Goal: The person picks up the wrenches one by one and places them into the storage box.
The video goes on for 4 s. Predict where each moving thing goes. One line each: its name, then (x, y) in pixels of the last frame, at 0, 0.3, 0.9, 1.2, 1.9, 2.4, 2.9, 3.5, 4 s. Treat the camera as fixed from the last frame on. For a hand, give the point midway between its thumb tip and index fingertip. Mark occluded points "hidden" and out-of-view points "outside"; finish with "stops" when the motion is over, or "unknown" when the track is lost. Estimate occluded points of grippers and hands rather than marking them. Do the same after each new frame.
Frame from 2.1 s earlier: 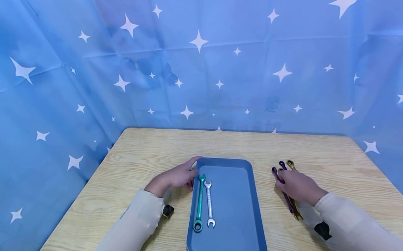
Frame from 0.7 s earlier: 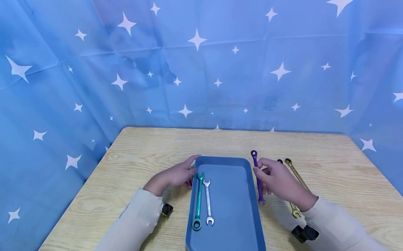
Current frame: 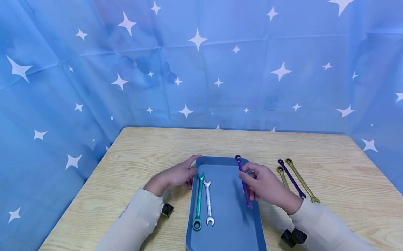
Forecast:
small purple wrench: (244, 182) (240, 184) (232, 188) (230, 190) (226, 192) (224, 193) (220, 194) (221, 198) (220, 201)
right hand: (245, 177) (241, 179) (234, 183) (232, 186) (228, 189) (226, 192) (223, 191) (224, 195) (223, 198)

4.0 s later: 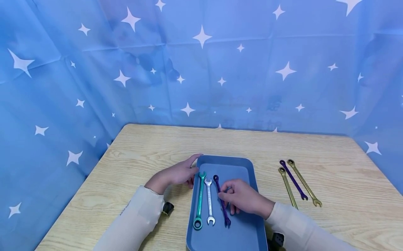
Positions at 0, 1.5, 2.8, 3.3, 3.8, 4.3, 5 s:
right hand: (224, 198) (224, 202) (225, 201) (230, 194) (241, 187) (258, 181) (279, 175)

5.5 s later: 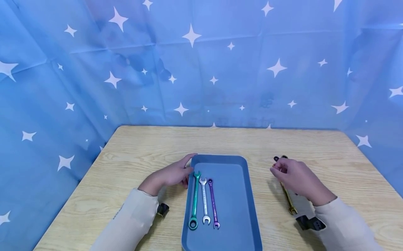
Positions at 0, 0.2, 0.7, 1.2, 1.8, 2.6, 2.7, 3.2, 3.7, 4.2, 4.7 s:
gold wrench: (285, 190) (285, 190) (285, 190) (285, 190) (283, 189) (284, 191) (283, 190) (284, 190) (286, 190) (282, 189) (277, 183)
right hand: (278, 173) (283, 175) (286, 183) (289, 185) (288, 187) (288, 188) (288, 188) (287, 188) (289, 187) (284, 186) (281, 180)

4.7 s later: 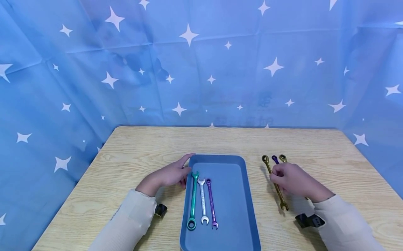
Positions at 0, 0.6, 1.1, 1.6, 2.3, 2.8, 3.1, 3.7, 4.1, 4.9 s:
gold wrench: (275, 183) (271, 177) (268, 176) (266, 176) (260, 179) (256, 182) (252, 184) (246, 186) (242, 189) (234, 192)
right hand: (279, 180) (274, 175) (272, 175) (269, 175) (262, 176) (259, 181) (256, 185) (251, 189) (247, 192) (238, 196)

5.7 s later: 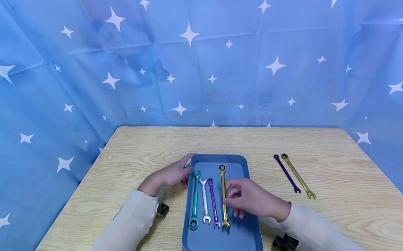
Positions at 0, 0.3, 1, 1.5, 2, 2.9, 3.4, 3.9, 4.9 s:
gold wrench: (224, 196) (223, 196) (221, 198) (220, 200) (219, 202) stops
right hand: (229, 201) (227, 201) (225, 200) (224, 201) (225, 203) (224, 204) (224, 198) (232, 185) (268, 171)

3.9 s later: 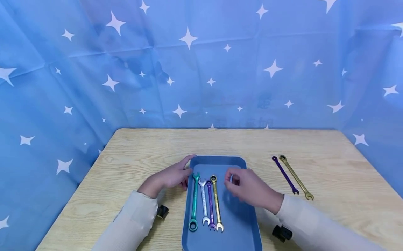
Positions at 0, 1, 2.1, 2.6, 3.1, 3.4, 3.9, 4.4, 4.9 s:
right hand: (231, 186) (267, 172) (286, 171) (286, 174) stops

